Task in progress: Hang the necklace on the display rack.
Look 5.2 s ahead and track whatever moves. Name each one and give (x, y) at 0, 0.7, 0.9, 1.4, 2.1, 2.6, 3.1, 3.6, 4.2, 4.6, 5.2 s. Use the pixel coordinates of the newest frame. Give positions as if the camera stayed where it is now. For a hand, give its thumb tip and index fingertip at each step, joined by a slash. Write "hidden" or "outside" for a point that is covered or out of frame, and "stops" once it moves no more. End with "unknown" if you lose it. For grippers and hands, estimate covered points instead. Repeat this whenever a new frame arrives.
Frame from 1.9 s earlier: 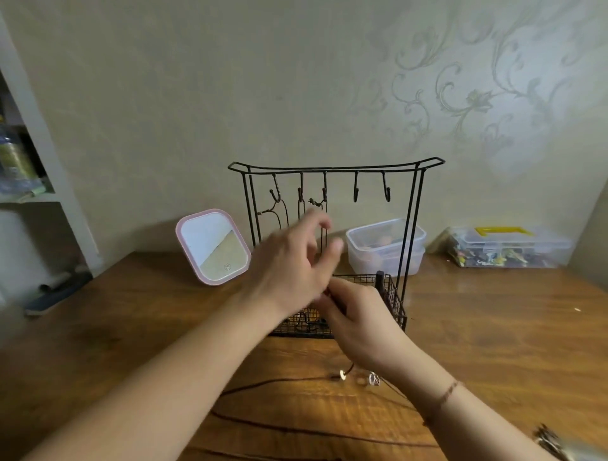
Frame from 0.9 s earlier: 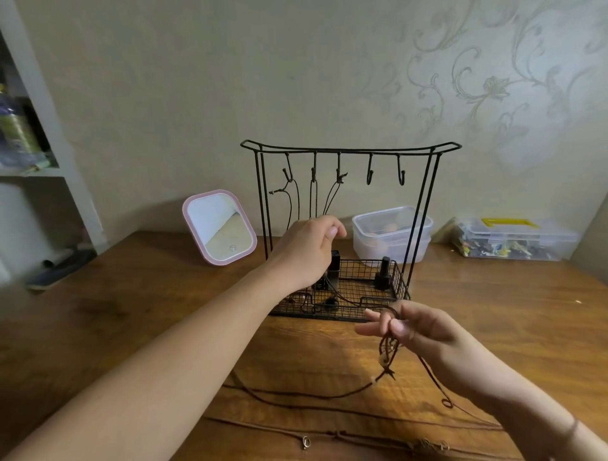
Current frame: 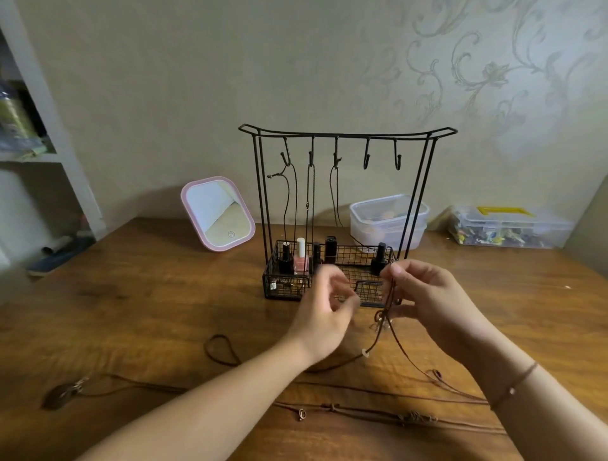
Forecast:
black cord necklace with flower pendant: (388, 290) (387, 274) (388, 275) (385, 276) (366, 287) (388, 284) (387, 286) (377, 291) (379, 284) (373, 295) (385, 293)
brown cord necklace with white beads and leaf pendant: (380, 333) (380, 335) (382, 338) (388, 344) (373, 344) (373, 323) (373, 323) (374, 336) (375, 349) (367, 360) (361, 353)
left hand: (358, 295)/(352, 281) (371, 329)/(369, 328) (387, 354)/(382, 344) (402, 356)/(385, 311) (398, 359)/(384, 293) (380, 344)/(347, 279) (369, 342)/(347, 287) (384, 379)/(363, 291) (386, 446)/(372, 296) (382, 340)/(387, 338) (324, 368)/(362, 366)
right hand: (390, 267)/(379, 280) (396, 259)/(383, 272) (395, 258)/(382, 271) (386, 264)/(375, 277) (361, 277)/(355, 289) (391, 279)/(382, 285) (389, 284)/(383, 292) (376, 290)/(369, 296) (380, 285)/(375, 283) (370, 298)/(366, 297) (387, 285)/(381, 292)

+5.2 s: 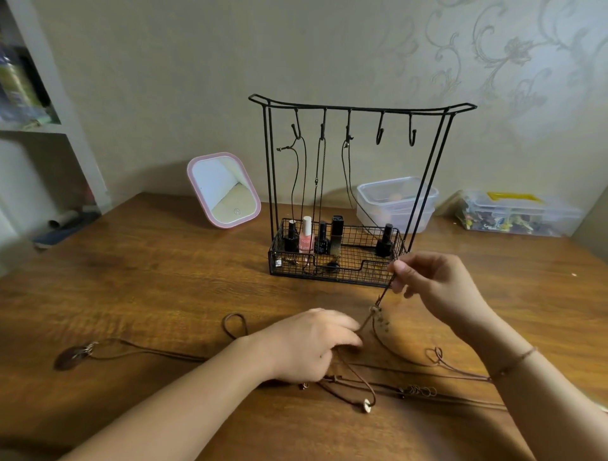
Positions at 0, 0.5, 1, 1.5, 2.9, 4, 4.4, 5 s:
black cord necklace with flower pendant: (391, 271) (384, 261) (393, 261) (382, 275) (362, 213) (339, 197) stops
brown cord necklace with white beads and leaf pendant: (366, 328) (369, 330) (375, 321) (365, 313) (352, 368) (352, 368) (338, 369) (368, 277)
left hand: (328, 341)/(366, 341) (387, 308)/(367, 294) (365, 292)/(359, 318) (370, 292)/(366, 317) (365, 194)/(371, 226) (316, 318)/(325, 307) (296, 355)/(295, 352) (328, 264)/(333, 264)
right hand: (394, 263)/(388, 270) (384, 264)/(377, 269) (395, 267)/(387, 259) (391, 274)/(386, 263) (344, 283)/(350, 295) (351, 360)/(337, 357) (373, 344)/(377, 346) (415, 310)/(421, 315)

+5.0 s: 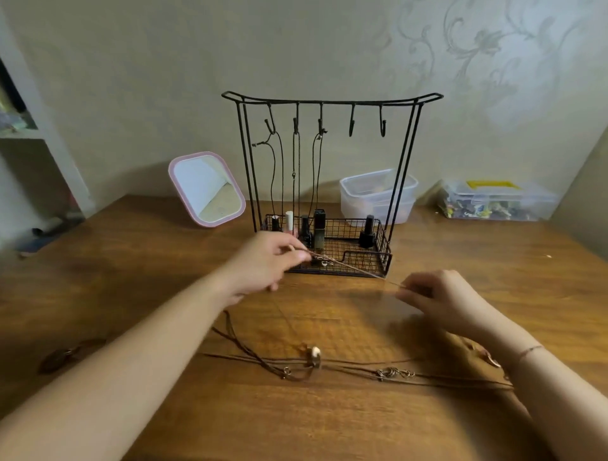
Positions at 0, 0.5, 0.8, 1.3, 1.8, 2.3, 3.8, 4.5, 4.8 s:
brown cord necklace with white beads and leaf pendant: (347, 266) (313, 272) (283, 285) (298, 284) (328, 300) (335, 298) (332, 178) (344, 216) (345, 217)
left hand: (307, 255)/(313, 255) (173, 250)/(179, 250) (143, 256)/(152, 260) (173, 288)/(148, 305) (332, 280)/(345, 292) (335, 257)/(349, 262) (327, 244)/(320, 269) (347, 284)/(342, 308) (346, 278)/(349, 302)
right hand: (395, 296)/(401, 300) (446, 278)/(452, 283) (416, 293)/(432, 305) (438, 276)/(455, 297) (336, 258)/(342, 287) (334, 256)/(338, 289) (341, 82)/(343, 96) (346, 194)/(381, 237) (339, 251)/(330, 269)

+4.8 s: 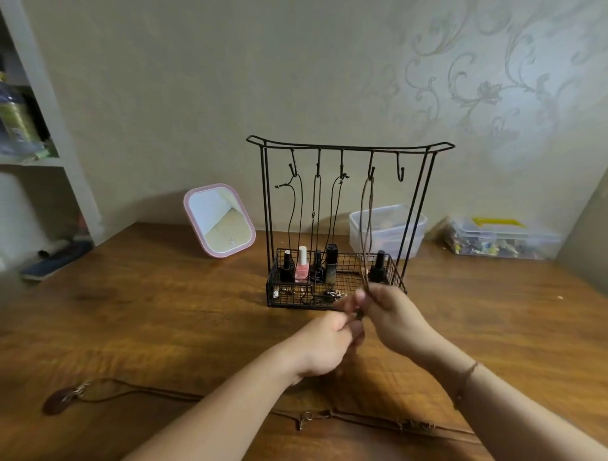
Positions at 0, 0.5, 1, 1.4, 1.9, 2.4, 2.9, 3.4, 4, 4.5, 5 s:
brown cord necklace with white beads and leaf pendant: (365, 261) (350, 198) (362, 222) (360, 230) (355, 229) (370, 221) stops
cord necklace with dark oval pendant: (171, 394) (171, 394) (171, 394) (171, 394) (171, 394) (175, 419) (210, 432) (389, 300) (384, 259) (413, 174) (412, 252)
cord necklace with gray ring pendant: (420, 426) (420, 426) (420, 426) (420, 426) (420, 426) (521, 446) (531, 438) (450, 383) (420, 260) (418, 267) (402, 277)
left hand: (361, 319)/(365, 345) (363, 230)/(370, 242) (360, 292)/(350, 296) (347, 314)/(345, 304) (312, 355)/(320, 342) (337, 415)/(333, 415) (354, 354)/(364, 356) (391, 283)/(391, 299) (391, 159)/(388, 172) (397, 166)/(392, 177) (409, 240)/(397, 258)
right hand: (354, 291)/(345, 310) (363, 190)/(353, 199) (343, 257)/(344, 274) (338, 284)/(359, 290) (342, 297)/(349, 284) (342, 426)/(348, 410) (355, 352)/(361, 349) (382, 294)/(375, 305) (411, 165)/(405, 182) (411, 173)/(403, 190) (378, 289)/(381, 310)

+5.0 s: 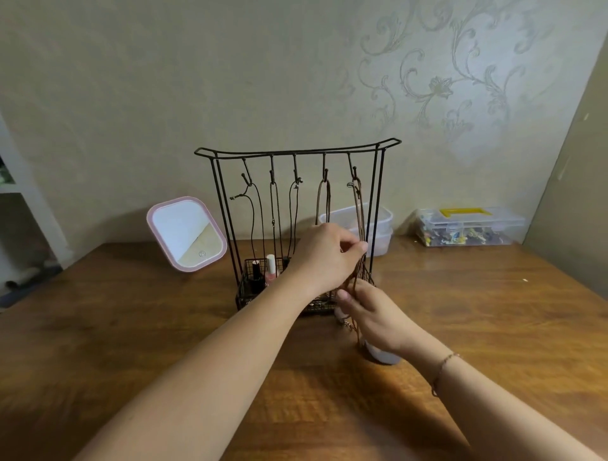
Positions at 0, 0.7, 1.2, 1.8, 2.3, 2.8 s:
cord necklace with dark oval pendant: (359, 252) (346, 216) (344, 224) stops
cord necklace with gray ring pendant: (361, 276) (349, 229) stops
left hand: (364, 239)/(355, 257) (337, 315)/(335, 276) (337, 316)/(335, 277) (334, 313)/(334, 277) (331, 314)/(334, 277) (325, 316)/(329, 284)
right hand: (340, 290)/(344, 311) (348, 196)/(342, 210) (328, 250)/(329, 263) (350, 283)/(349, 264) (353, 294)/(345, 286) (343, 301)/(338, 287)

